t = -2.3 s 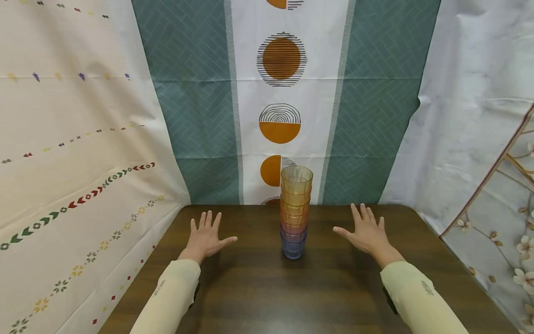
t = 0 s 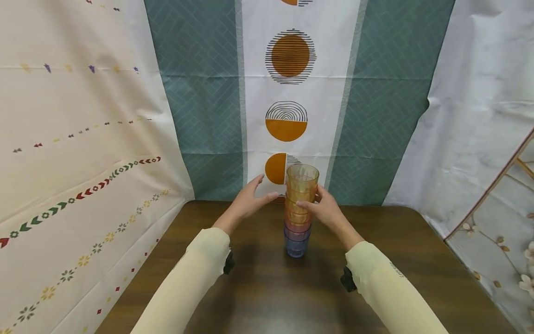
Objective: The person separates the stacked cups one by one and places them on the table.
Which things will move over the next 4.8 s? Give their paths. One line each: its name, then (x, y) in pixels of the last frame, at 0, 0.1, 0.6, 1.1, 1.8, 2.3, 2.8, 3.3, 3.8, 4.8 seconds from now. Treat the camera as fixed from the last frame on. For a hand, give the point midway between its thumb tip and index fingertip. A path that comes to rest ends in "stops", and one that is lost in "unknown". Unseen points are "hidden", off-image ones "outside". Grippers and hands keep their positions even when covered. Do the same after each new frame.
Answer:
yellow translucent cup: (302, 183) (302, 183) (302, 183) (302, 182) (296, 161) (259, 158) (249, 177) (250, 199) (253, 213) (255, 226)
left hand: (268, 183) (273, 180) (290, 174) (295, 175) (284, 151) (249, 148) (240, 169) (243, 191) (246, 207) (248, 221)

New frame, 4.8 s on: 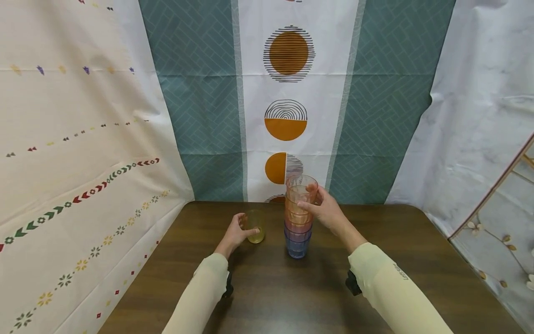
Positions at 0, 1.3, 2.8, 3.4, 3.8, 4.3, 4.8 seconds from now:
pink translucent cup: (300, 192) (300, 192) (302, 192) (302, 191) (300, 181) (283, 165) (256, 162)
left hand: (248, 222) (261, 182) (297, 186) (296, 185) (294, 171) (275, 154) (248, 152)

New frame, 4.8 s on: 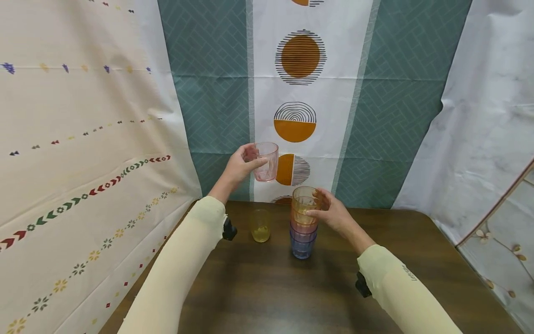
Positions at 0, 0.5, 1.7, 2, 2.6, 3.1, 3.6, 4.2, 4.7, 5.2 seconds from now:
pink translucent cup: (265, 161) (245, 167) (233, 195) (233, 204) (233, 216) (234, 221) stops
left hand: (258, 152) (238, 157) (226, 187) (226, 196) (226, 209) (228, 215) (227, 219) (224, 210) (230, 193) (245, 185)

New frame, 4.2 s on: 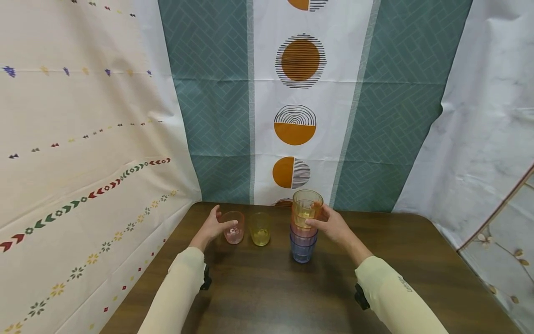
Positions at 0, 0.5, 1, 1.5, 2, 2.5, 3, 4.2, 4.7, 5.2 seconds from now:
yellow translucent cup: (307, 207) (307, 207) (307, 207) (307, 207) (307, 207) (307, 207) (307, 206) (308, 206) (306, 196) (301, 188)
left hand: (224, 213) (230, 196) (246, 188) (262, 188) (279, 188) (292, 194) (300, 199) (302, 199) (300, 185) (294, 177)

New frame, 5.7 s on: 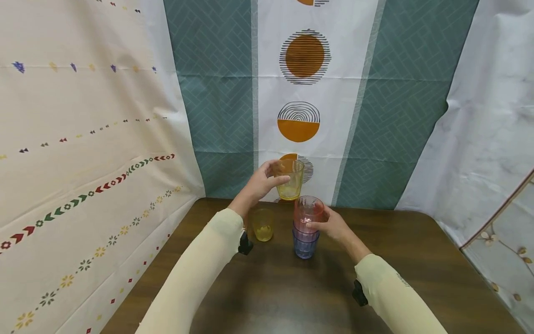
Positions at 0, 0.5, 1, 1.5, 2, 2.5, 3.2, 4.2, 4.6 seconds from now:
yellow translucent cup: (290, 179) (273, 182) (264, 195) (262, 209) (261, 222) (259, 236) (260, 245) (259, 247) (261, 250)
left hand: (283, 169) (265, 172) (255, 186) (254, 201) (251, 215) (252, 228) (254, 238) (253, 239) (252, 234)

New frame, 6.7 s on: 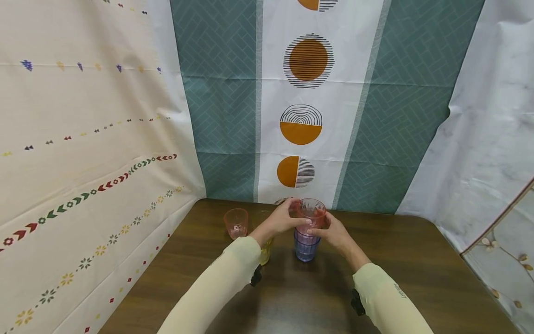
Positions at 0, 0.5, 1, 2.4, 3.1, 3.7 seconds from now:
pink translucent cup: (310, 215) (310, 215) (310, 216) (286, 190) (242, 195) (228, 210)
left hand: (302, 210) (305, 210) (306, 210) (278, 179) (232, 187) (218, 204)

